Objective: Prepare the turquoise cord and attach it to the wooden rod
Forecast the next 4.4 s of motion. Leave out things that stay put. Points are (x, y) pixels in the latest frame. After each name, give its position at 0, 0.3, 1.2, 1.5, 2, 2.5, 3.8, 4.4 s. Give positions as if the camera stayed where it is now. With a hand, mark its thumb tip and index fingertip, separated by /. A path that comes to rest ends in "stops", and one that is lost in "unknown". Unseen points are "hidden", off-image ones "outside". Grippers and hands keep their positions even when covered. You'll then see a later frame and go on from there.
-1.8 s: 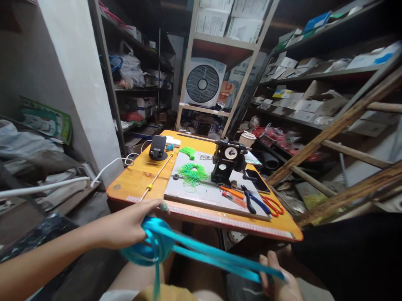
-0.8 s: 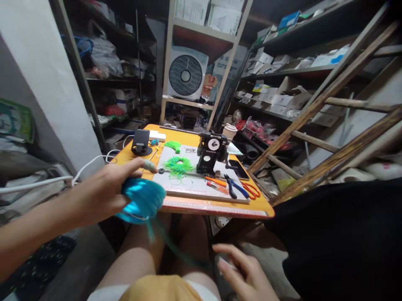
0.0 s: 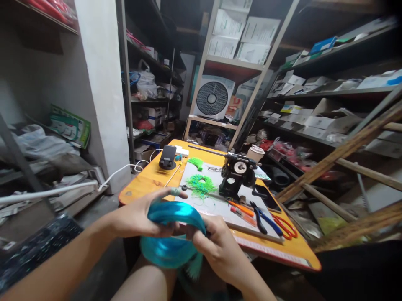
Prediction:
turquoise cord coil: (173, 234) (178, 223) (184, 230) (183, 230) (187, 237) (184, 230) (203, 267) (180, 259)
thin white tie: hidden hidden (184, 235) (186, 237) (199, 245) (209, 253) (205, 256) (179, 252)
left hand: (177, 235)/(188, 199) (163, 233)/(179, 222) (168, 227)/(169, 229) (170, 218)/(166, 233) (191, 223)/(190, 219) (192, 220)/(190, 208) (198, 266)/(206, 254) (197, 235)/(193, 234)
right hand: (193, 233)/(192, 242) (194, 219)/(189, 234) (199, 227)/(198, 243) (200, 230)/(197, 249) (195, 251)/(183, 256) (212, 253)/(206, 251) (192, 229)/(185, 219) (205, 225)/(198, 216)

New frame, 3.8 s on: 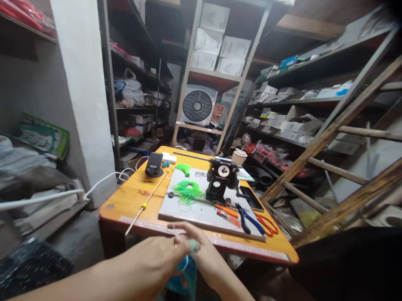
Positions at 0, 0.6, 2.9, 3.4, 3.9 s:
turquoise cord coil: (183, 274) (162, 271) outside outside outside
thin white tie: (185, 263) (162, 263) outside outside outside
left hand: (177, 275)/(184, 261) (179, 243)/(177, 243) outside outside outside
right hand: (174, 237)/(168, 227) (187, 231)/(181, 223) outside unknown

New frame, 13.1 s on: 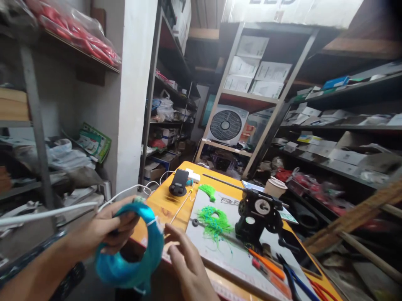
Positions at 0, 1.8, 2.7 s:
turquoise cord coil: (129, 247) (173, 217) (173, 217)
wooden rod with yellow stoppers: (179, 210) (146, 152) (189, 153)
left hand: (135, 213)/(140, 216) (168, 169)/(172, 169) unknown
right hand: (166, 250)/(159, 232) (194, 230)/(197, 210) (209, 182)/(207, 190)

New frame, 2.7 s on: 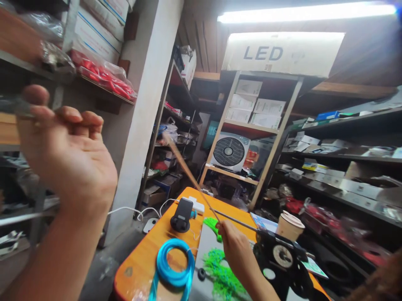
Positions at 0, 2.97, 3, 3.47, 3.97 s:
wooden rod with yellow stoppers: (196, 186) (163, 256) (164, 255) (160, 255) (148, 247)
right hand: (219, 221)/(216, 231) (182, 219)/(183, 219) (182, 219)/(183, 219) (190, 211)/(191, 210) (201, 223)/(199, 214)

